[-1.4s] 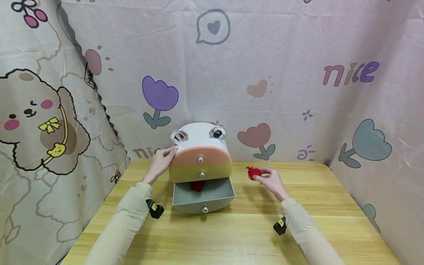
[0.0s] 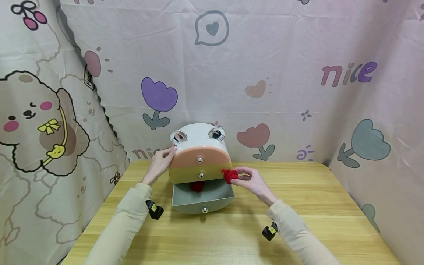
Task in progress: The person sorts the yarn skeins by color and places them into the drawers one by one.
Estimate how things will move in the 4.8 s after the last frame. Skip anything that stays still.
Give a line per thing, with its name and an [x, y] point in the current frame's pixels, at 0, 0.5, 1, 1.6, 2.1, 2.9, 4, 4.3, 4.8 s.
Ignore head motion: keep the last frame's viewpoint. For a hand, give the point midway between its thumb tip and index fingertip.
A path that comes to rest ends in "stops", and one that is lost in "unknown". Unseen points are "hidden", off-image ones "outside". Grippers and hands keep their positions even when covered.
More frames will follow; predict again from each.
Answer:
red yarn skein: [231, 176] [206, 197] stops
right hand: [228, 178] [228, 177] [226, 182] [223, 197] [215, 209] [204, 215] [200, 215] stops

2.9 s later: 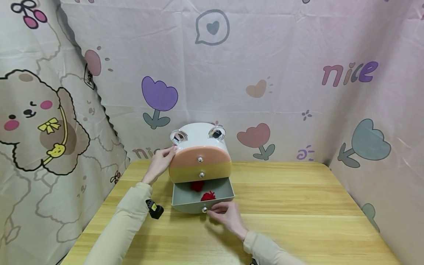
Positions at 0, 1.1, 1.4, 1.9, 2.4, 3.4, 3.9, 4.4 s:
gray-green drawer with silver knob: [203, 201] [203, 201] [203, 201] [203, 201] [203, 196] [202, 189] stops
right hand: [204, 215] [200, 214] [201, 214] [200, 213] [200, 208] [198, 196] [198, 193] [198, 192]

